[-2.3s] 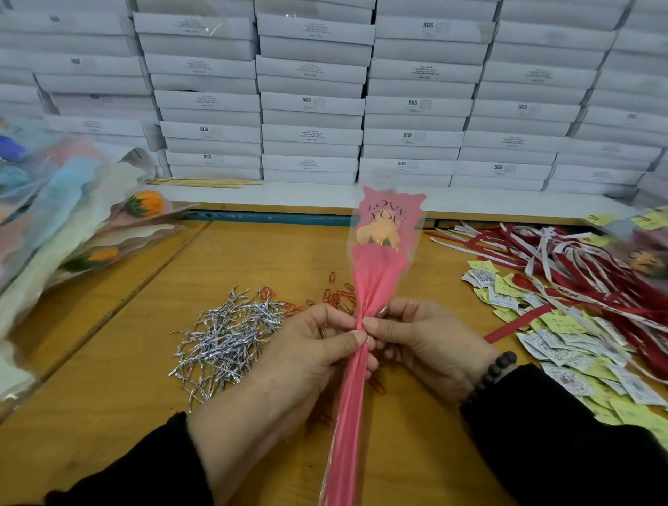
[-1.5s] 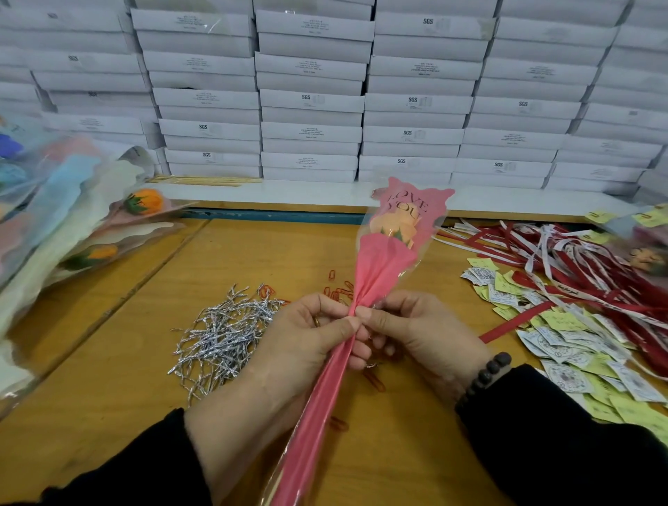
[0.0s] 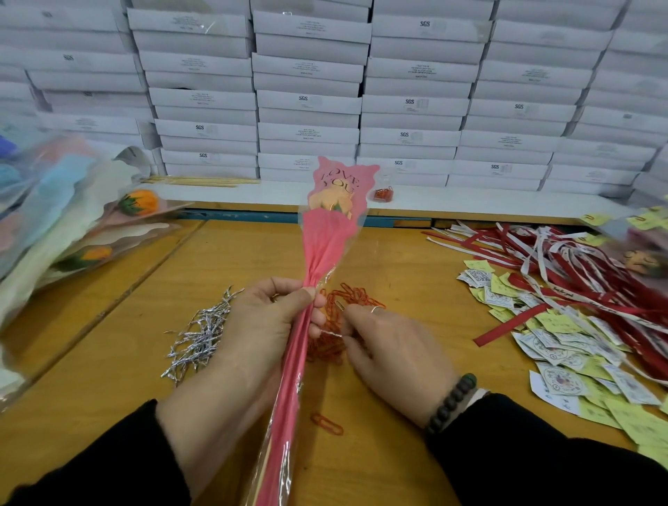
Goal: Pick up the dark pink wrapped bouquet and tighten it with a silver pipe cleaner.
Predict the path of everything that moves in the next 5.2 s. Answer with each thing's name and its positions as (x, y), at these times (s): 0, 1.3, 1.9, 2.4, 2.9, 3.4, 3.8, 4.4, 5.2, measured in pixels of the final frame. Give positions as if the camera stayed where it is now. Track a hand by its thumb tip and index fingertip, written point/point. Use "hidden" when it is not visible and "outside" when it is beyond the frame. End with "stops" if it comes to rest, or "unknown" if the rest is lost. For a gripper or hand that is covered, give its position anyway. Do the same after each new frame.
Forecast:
dark pink wrapped bouquet: (310, 292) (330, 296) (342, 296) (346, 301) (352, 300) (348, 298) (347, 300) (337, 297) (350, 299)
silver pipe cleaner tie: (330, 333) (316, 299) (333, 303) (346, 308) (351, 308) (348, 305) (346, 308) (346, 309) (353, 307)
left hand: (319, 289)/(318, 282) (338, 296)/(336, 300) (336, 295)/(355, 313) (345, 303)/(329, 273) (354, 306)/(348, 272) (348, 302)/(347, 278) (348, 305)/(361, 297) (342, 298)/(349, 298) (352, 299)/(356, 297)
right hand: (339, 322)/(342, 328) (346, 313)/(339, 315) (344, 312)/(344, 313) (342, 314)/(328, 306) (352, 306)/(328, 304) (345, 302)/(339, 307) (344, 304)/(343, 310) (358, 304)/(349, 292) (356, 302)/(360, 329)

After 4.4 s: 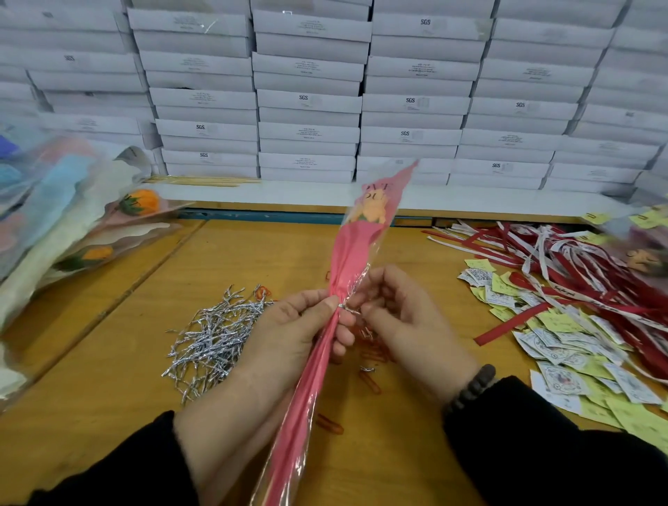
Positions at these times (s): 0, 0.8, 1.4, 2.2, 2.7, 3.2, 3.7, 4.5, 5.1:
dark pink wrapped bouquet: (337, 296) (350, 298) (354, 301) (340, 295) (336, 296) (338, 298) (360, 312) (366, 324) (367, 324)
silver pipe cleaner tie: (347, 309) (353, 307) (358, 311) (343, 304) (336, 304) (340, 307) (361, 325) hidden hidden
left hand: (342, 298)/(349, 297) (352, 299)/(356, 297) (354, 305)/(356, 304) (343, 294)/(343, 296) (337, 298)/(336, 299) (345, 303)/(351, 304) (363, 319)/(367, 322) (382, 342)/(390, 350) (384, 348)/(390, 349)
right hand: (358, 304)/(349, 292) (356, 301)/(360, 328) (353, 319)/(365, 336) (326, 310)/(325, 345) (330, 302)/(329, 313) (336, 311)/(342, 309) (359, 292)/(356, 298) (358, 288)/(346, 303) (357, 300)/(360, 301)

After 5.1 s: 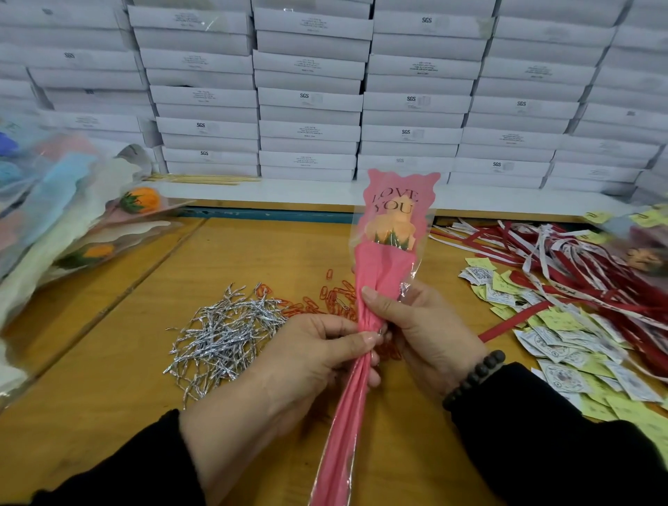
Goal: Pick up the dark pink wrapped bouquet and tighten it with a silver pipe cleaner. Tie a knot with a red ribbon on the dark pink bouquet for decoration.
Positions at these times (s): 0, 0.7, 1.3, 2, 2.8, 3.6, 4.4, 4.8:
dark pink wrapped bouquet: (368, 321) (362, 317) (365, 321) (359, 317) (356, 315) (353, 308) (314, 298) (323, 298)
red ribbon: (514, 321) (514, 321) (514, 321) (514, 321) (547, 271) (391, 302) (408, 300) (394, 317)
left hand: (385, 345)/(391, 347) (378, 334)/(384, 340) (384, 343)/(391, 340) (374, 335)/(379, 338) (370, 332)/(378, 336) (368, 323)/(378, 323) (323, 296)/(331, 303) (331, 296)/(337, 311)
right hand: (358, 297)/(362, 299) (376, 270)/(363, 297) (367, 295)/(361, 294) (466, 270)/(455, 270) (570, 241)/(563, 240) (386, 293)/(384, 296) (480, 296)/(496, 312) (414, 289)/(416, 301)

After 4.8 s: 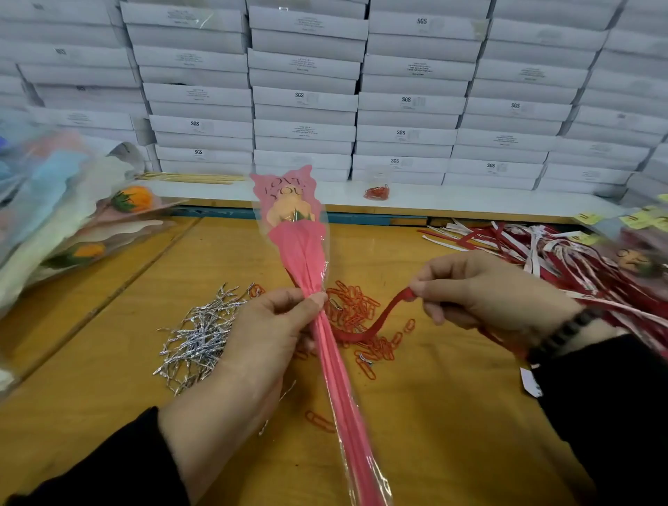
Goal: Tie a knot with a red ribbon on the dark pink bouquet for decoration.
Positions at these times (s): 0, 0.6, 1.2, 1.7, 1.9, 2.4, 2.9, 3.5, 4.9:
dark pink wrapped bouquet: (315, 298) (346, 307) (348, 309) (370, 310) (374, 308) (368, 307) (374, 308) (347, 326) (338, 365)
silver pipe cleaner tie: hidden hidden hidden (368, 313) (372, 309) (367, 307) (373, 309) (346, 334) (338, 371)
red ribbon: (384, 318) (375, 338) (384, 332) (346, 314) (353, 319) (333, 299) (353, 304) (319, 286) (353, 341)
left hand: (323, 296)/(329, 311) (360, 316)/(363, 323) (360, 318)/(360, 327) (333, 295)/(329, 299) (310, 280)/(307, 293) (310, 281)/(284, 268) (342, 291)/(356, 322) (341, 299)/(338, 311) (333, 334)/(346, 320)
right hand: (406, 289)/(408, 302) (348, 315)/(339, 320) (352, 306)/(350, 319) (361, 292)/(360, 310) (367, 289)/(364, 305) (362, 286)/(362, 296) (369, 289)/(363, 301) (337, 315)/(338, 331) (379, 304)/(377, 316)

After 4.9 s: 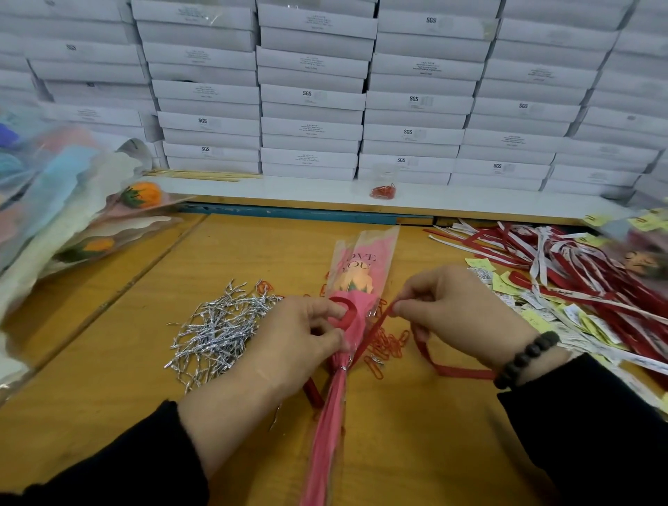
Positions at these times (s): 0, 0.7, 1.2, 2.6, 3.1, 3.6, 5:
dark pink wrapped bouquet: (342, 360) (342, 360) (342, 360) (356, 339) (355, 339) (355, 339) (362, 339)
silver pipe cleaner tie: (342, 368) (342, 368) (342, 368) (356, 343) (354, 343) (355, 345) hidden
red ribbon: (367, 336) (362, 313) (363, 329) (354, 324) (357, 324) (362, 326) (360, 342)
left hand: (341, 331)/(354, 318) (347, 313)/(355, 298) (345, 296)/(370, 296) (347, 309)/(345, 324) (345, 311)/(341, 325) (344, 314)/(339, 329) (299, 292)/(261, 302)
right hand: (388, 302)/(386, 314) (362, 306)/(361, 300) (345, 316)/(342, 322) (352, 324)/(355, 331) (351, 342)/(360, 325) (383, 315)/(407, 324) (425, 351)/(427, 352)

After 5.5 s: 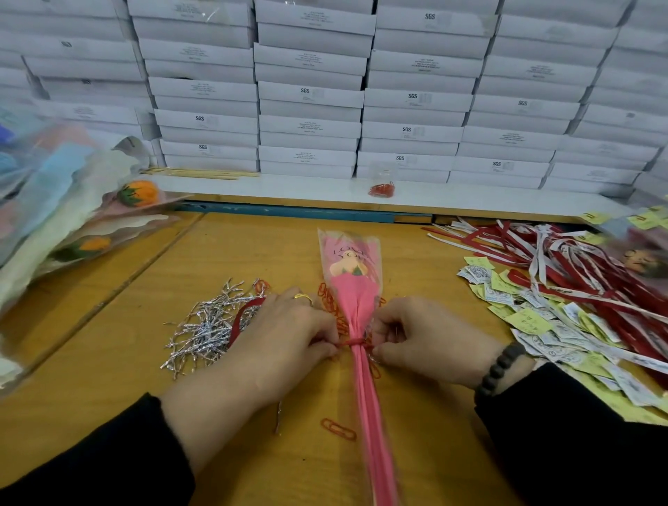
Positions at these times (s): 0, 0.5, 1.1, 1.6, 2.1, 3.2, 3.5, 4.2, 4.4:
dark pink wrapped bouquet: (357, 340) (362, 335) (361, 341) (345, 353) (350, 351) (343, 356) (341, 350) stops
red ribbon: (356, 341) (361, 335) (344, 333) (345, 324) (345, 332) stops
left hand: (350, 339)/(350, 335) (336, 318)/(333, 323) (323, 304)/(320, 309) (346, 305)/(345, 345) (345, 301)/(339, 341) (359, 336)/(344, 347) (355, 342)/(342, 345) (351, 336)/(343, 340) (341, 331)/(337, 335)
right hand: (369, 341)/(369, 347) (375, 340)/(381, 337) (341, 347)/(365, 342) (322, 367)/(351, 355) (350, 348)/(367, 377) (362, 326)/(336, 309) (351, 340)/(326, 300) (345, 337)/(348, 344) (349, 331)/(355, 335)

